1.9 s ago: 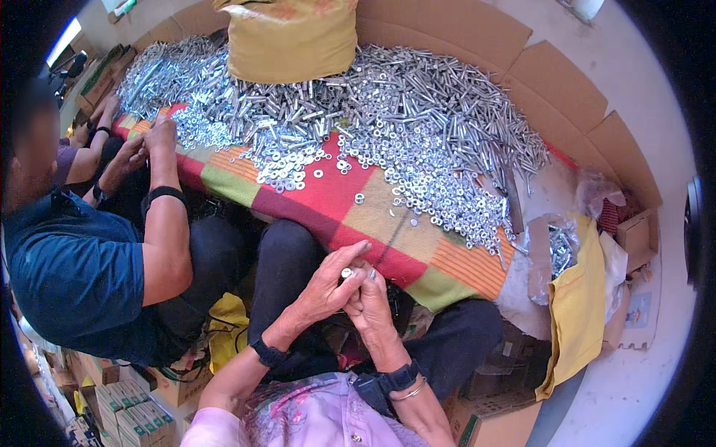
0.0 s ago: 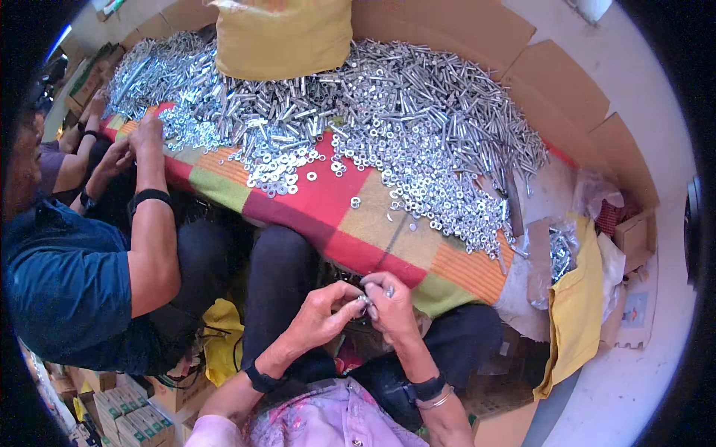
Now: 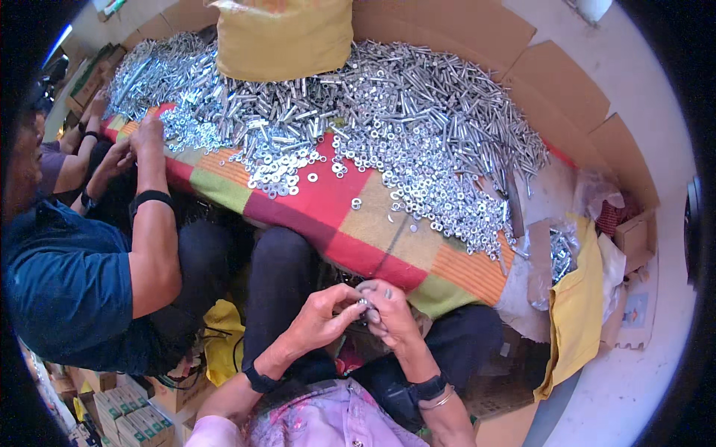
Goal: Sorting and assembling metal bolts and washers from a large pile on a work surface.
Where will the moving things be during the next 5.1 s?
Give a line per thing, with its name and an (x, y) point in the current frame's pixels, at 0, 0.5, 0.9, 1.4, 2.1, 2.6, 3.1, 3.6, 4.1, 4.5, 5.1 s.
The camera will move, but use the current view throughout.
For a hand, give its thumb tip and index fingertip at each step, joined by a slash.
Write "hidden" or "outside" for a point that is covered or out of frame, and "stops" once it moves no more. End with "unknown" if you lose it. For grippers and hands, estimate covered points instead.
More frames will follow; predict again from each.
silver bolt: hidden (388, 241) (415, 243) (380, 237) (388, 235) (394, 236) (403, 233) (405, 233) (402, 239) (391, 242) (393, 244)
silver bolt: hidden (403, 257) (420, 241) (407, 238) hidden hidden hidden hidden hidden hidden hidden
metal bolt sleeve: hidden hidden hidden (369, 241) (387, 233) (393, 235) (403, 233) (405, 233) (402, 239) (392, 243) (394, 245)
small silver washers: hidden hidden hidden hidden hidden hidden hidden (338, 192) (360, 210) (379, 227) (386, 230)
left hand: (360, 309)/(362, 302) (334, 167)/(333, 163) (333, 140)/(332, 134) (362, 249)/(365, 244) (315, 183)/(313, 176) (344, 180)/(341, 176) (337, 179)/(333, 178) (337, 202)/(331, 199) (338, 191)/(334, 193) (374, 231)/(373, 230) (380, 240)/(384, 229)
right hand: (372, 289)/(367, 288) (385, 250)/(384, 251) (419, 216)/(404, 211) (384, 234)/(380, 238) (394, 226)/(382, 226) (398, 229)/(388, 225) (409, 224)/(400, 220) (407, 222)/(400, 217) (405, 227)/(395, 231) (392, 230)/(388, 234) (395, 231)/(387, 233)

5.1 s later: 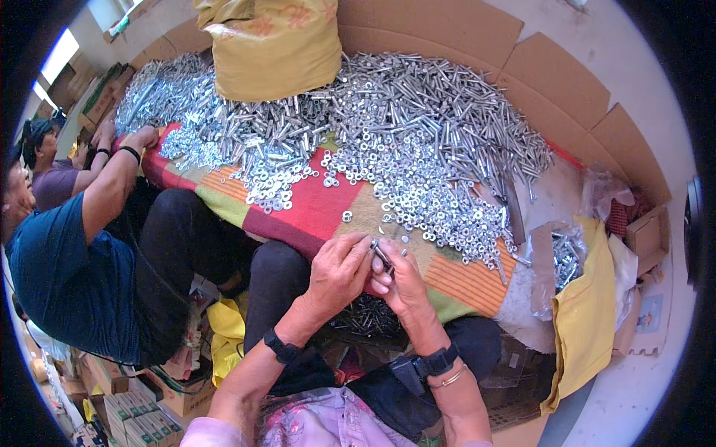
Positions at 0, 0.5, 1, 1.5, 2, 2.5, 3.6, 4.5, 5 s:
silver bolt: (381, 256) (401, 251) (401, 250) (409, 247) (403, 248) (400, 256) (392, 295) (384, 309) hidden
silver bolt: hidden hidden hidden hidden hidden (422, 273) hidden hidden (391, 319)
metal bolt sleeve: (383, 257) (401, 252) (403, 251) (410, 249) (405, 251) hidden hidden (386, 311) hidden
small silver washers: (374, 242) (395, 243) (396, 242) (406, 239) hidden hidden hidden hidden hidden
small hex nut: hidden hidden hidden hidden (397, 236) (398, 254) (389, 294) (379, 309) hidden
left hand: (368, 252)/(370, 241) (378, 201)/(375, 195) (376, 194)/(372, 191) (372, 190)/(369, 189) (392, 239)/(392, 231) (392, 260)/(400, 249) (384, 301)/(391, 283) (365, 311)/(370, 289) (334, 247)/(338, 236)
right hand: (383, 243)/(376, 245) (402, 234)/(397, 237) (403, 236)/(397, 239) (414, 232)/(406, 237) (406, 234)/(400, 237) (414, 247)/(418, 238) (403, 280)/(400, 277) (389, 294)/(388, 289) (378, 302)/(379, 286)

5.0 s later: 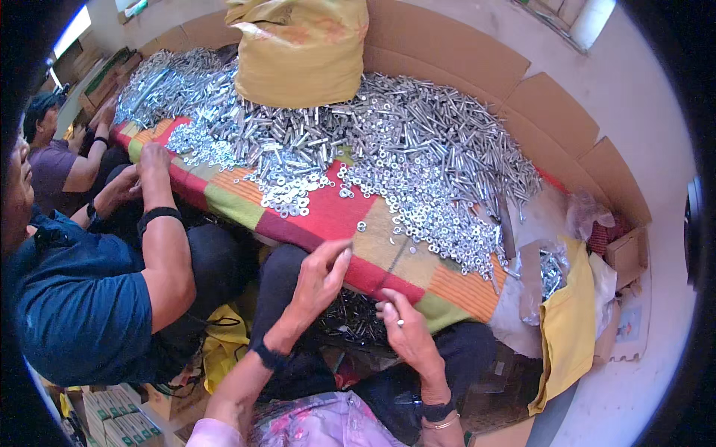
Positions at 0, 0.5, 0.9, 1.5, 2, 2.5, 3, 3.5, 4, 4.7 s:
silver bolt: (397, 321) (408, 255) (404, 250) (401, 246) (404, 245) (396, 243) (388, 240) (378, 262) (394, 244) (358, 269)
metal bolt sleeve: hidden hidden hidden hidden (330, 167) (353, 201) (362, 234) (369, 262) (357, 248) (355, 241)
left hand: (345, 254)/(347, 244) (346, 228)/(344, 213) (319, 167)/(314, 158) (333, 167)/(324, 159) (336, 170)/(334, 164) (346, 208)/(347, 200) (356, 238)/(358, 231) (366, 259)/(370, 257) (348, 245)/(354, 242) (349, 244)/(355, 234)
right hand: (387, 305)/(385, 291) (392, 257)/(386, 255) (407, 238)/(395, 236) (407, 236)/(390, 236) (408, 235)/(392, 237) (400, 241)/(388, 238) (395, 240)/(388, 240) (378, 249)/(367, 256) (407, 243)/(395, 240) (365, 267)/(352, 273)

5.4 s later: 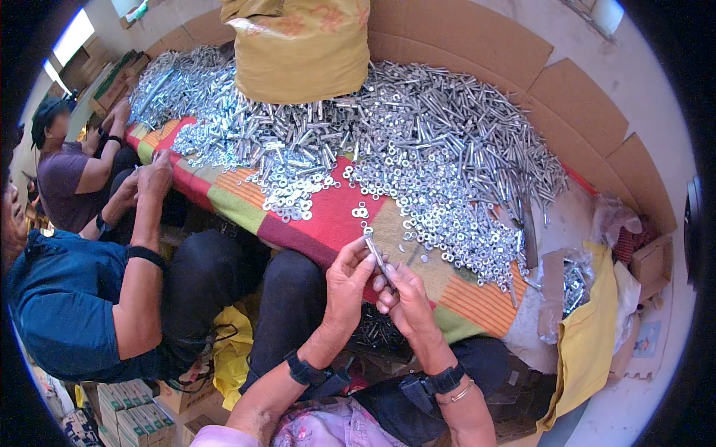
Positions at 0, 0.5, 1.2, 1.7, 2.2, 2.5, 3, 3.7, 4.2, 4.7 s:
silver bolt: (381, 265) (402, 266) (410, 264) (420, 266) (407, 271) (405, 273) (431, 267) (445, 271) (418, 302) (415, 306)
metal bolt sleeve: (375, 253) (403, 269) (411, 268) (421, 268) (408, 273) (407, 275) (432, 269) (445, 273) (421, 305) hidden
small silver washers: hidden hidden (380, 226) (382, 226) (397, 258) (397, 261) (427, 257) (444, 264) hidden hidden
left hand: (372, 257)/(371, 240) (359, 218)/(358, 210) (362, 201)/(361, 198) (380, 232)/(378, 224) (390, 266)/(394, 257) (387, 270)/(393, 259) (406, 255)/(407, 242) (422, 245)/(419, 238) (407, 296)/(407, 286) (402, 309)/(408, 299)
right hand: (393, 265)/(380, 268) (408, 255)/(394, 253) (416, 254)/(401, 252) (425, 251)/(413, 249) (408, 255)/(402, 260) (407, 256)/(402, 264) (435, 250)/(428, 254) (454, 258)/(442, 256) (424, 287)/(417, 293) (421, 298)/(421, 291)

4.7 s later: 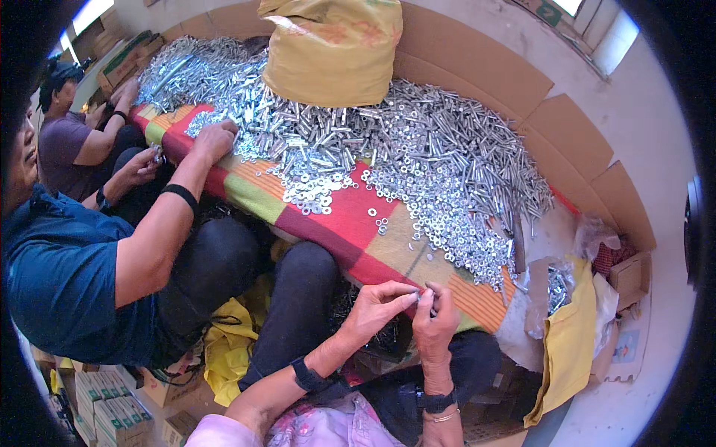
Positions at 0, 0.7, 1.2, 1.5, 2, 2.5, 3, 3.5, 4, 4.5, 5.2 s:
silver bolt: (423, 297) (423, 306) (416, 312) (410, 311) (405, 320) (404, 323) (396, 338) (394, 330) hidden hidden hidden
small hex nut: (417, 295) (424, 304) (418, 309) (412, 309) (407, 315) (402, 322) hidden hidden hidden hidden hidden
left hand: (412, 299)/(417, 291) (419, 309)/(426, 296) (412, 312)/(423, 299) (404, 313)/(415, 300) (405, 320)/(417, 303) (381, 320)/(386, 301) (391, 336)/(394, 334) (371, 272)/(372, 261) (357, 189)/(345, 169) (378, 221)/(377, 207) (369, 219)/(370, 209)
right hand: (428, 291)/(428, 284) (432, 297)/(428, 292) (428, 299)/(425, 296) (419, 301)/(414, 297) (410, 308)/(402, 307) (408, 308)/(405, 305) (406, 322)/(408, 317) (401, 324)/(407, 312) (390, 352)/(386, 347) (472, 282)/(467, 276) (467, 181)/(485, 181)

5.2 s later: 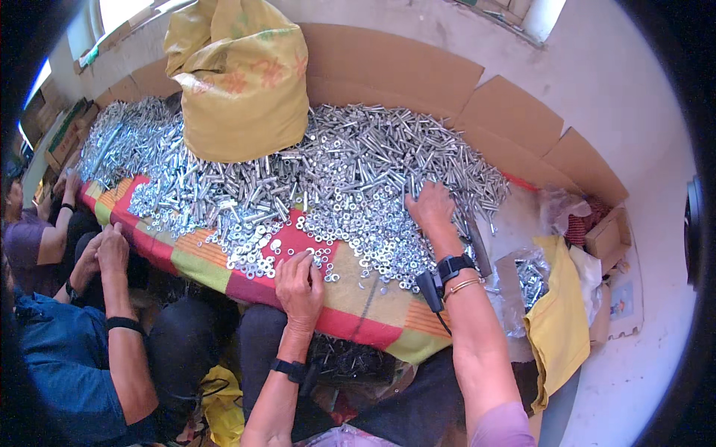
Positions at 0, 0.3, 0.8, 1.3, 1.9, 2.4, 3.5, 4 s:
handful of silver bolts: (430, 186) (434, 200) (416, 273) (387, 288) (359, 305) (367, 302) (407, 295) (418, 299)
left hand: (313, 266)/(311, 256) (310, 265)/(307, 256) (311, 265)/(308, 255) (320, 272)/(317, 260) (348, 289)/(351, 281) (357, 317)/(356, 308) (355, 266)/(351, 246) (385, 267)/(384, 245)
right hand: (408, 196)/(429, 190) (421, 212)/(433, 204) (421, 269)/(410, 271) (383, 290)/(374, 290) (356, 314)/(351, 318) (367, 300)/(350, 297) (394, 294)/(390, 287) (409, 295)/(407, 296)

